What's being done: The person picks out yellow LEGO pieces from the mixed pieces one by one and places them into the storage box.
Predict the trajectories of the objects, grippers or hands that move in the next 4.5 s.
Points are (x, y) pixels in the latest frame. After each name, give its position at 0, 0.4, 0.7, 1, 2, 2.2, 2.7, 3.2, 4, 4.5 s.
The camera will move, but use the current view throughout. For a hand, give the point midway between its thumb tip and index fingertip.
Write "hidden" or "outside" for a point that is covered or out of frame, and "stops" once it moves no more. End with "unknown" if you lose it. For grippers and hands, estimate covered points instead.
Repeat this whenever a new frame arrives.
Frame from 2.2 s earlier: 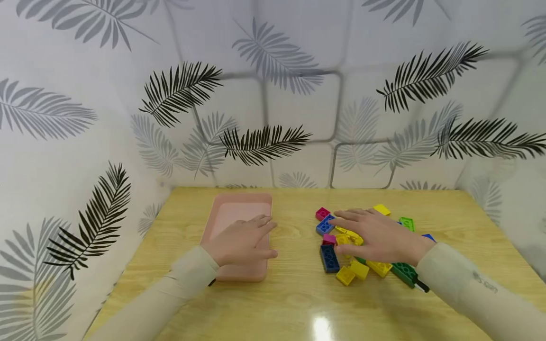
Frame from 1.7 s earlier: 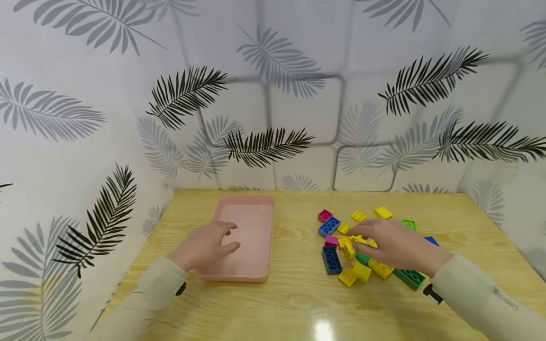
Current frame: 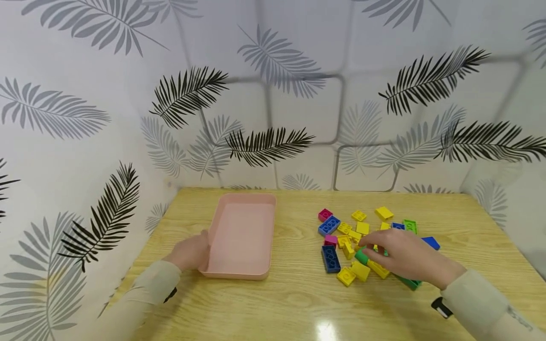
pink storage tray: (241, 236) (251, 239) (262, 240) (270, 239) (285, 238) stops
tall yellow LEGO brick: (360, 271) (360, 271) (360, 271) (360, 271) (360, 271) (360, 269) (358, 270) (358, 268) (308, 234) (290, 232)
left hand: (215, 240) (222, 238) (231, 240) (239, 242) (252, 244) stops
right hand: (355, 245) (350, 246) (351, 248) (352, 249) (352, 260) (351, 264) (349, 265) (349, 263) (304, 232) (289, 231)

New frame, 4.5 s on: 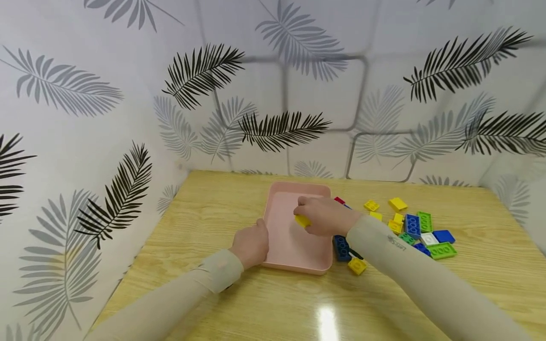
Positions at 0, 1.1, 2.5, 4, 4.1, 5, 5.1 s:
square yellow LEGO brick: (357, 266) (357, 266) (357, 265) (362, 265) (361, 263) (307, 217) (303, 216)
right hand: (300, 220) (301, 217) (349, 259) (350, 264) (349, 262) (301, 220) (298, 218)

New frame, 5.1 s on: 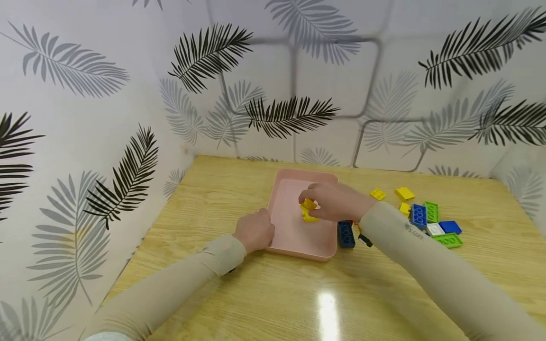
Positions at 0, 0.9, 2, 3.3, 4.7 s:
square yellow LEGO brick: (309, 205) (299, 193) (302, 202) stops
square yellow LEGO brick: hidden hidden hidden (364, 228) (335, 215)
right hand: (304, 207) (297, 197) (306, 200) (357, 226) (331, 213)

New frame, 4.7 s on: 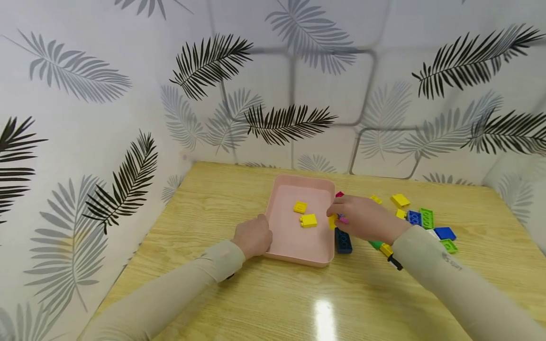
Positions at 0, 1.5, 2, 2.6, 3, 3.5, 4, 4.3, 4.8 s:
square yellow LEGO brick: (333, 221) (283, 229) (289, 230) stops
right hand: (329, 218) (280, 224) (288, 224) (329, 221) (359, 228) (374, 240) (377, 247) stops

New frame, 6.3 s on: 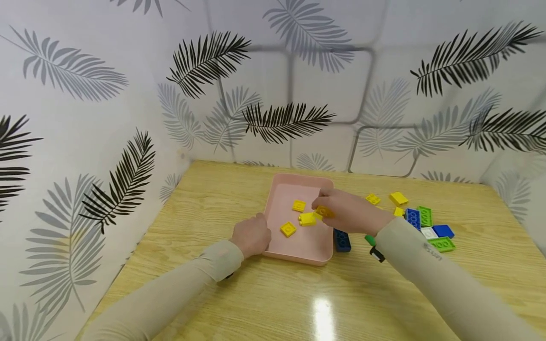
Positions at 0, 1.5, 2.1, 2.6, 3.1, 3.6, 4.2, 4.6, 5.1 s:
rectangular yellow LEGO brick: (322, 212) (279, 209) stops
small yellow LEGO brick: (370, 221) (370, 221) (370, 221) (370, 221) (370, 221) (368, 222) (360, 215) (340, 219) (316, 220)
right hand: (315, 213) (280, 211) (292, 206) (333, 208) (354, 219) (358, 222) (348, 215) (331, 214) (312, 215)

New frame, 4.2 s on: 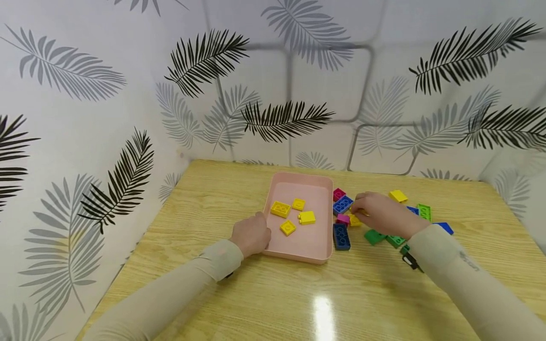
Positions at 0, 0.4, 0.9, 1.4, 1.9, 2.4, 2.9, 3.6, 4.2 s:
small yellow LEGO brick: (359, 213) (340, 217) (315, 219) (310, 230) (307, 235) (306, 230) stops
right hand: (348, 213) (330, 213) (311, 213) (304, 223) (299, 228) (302, 224) (323, 219) (349, 217) (346, 218)

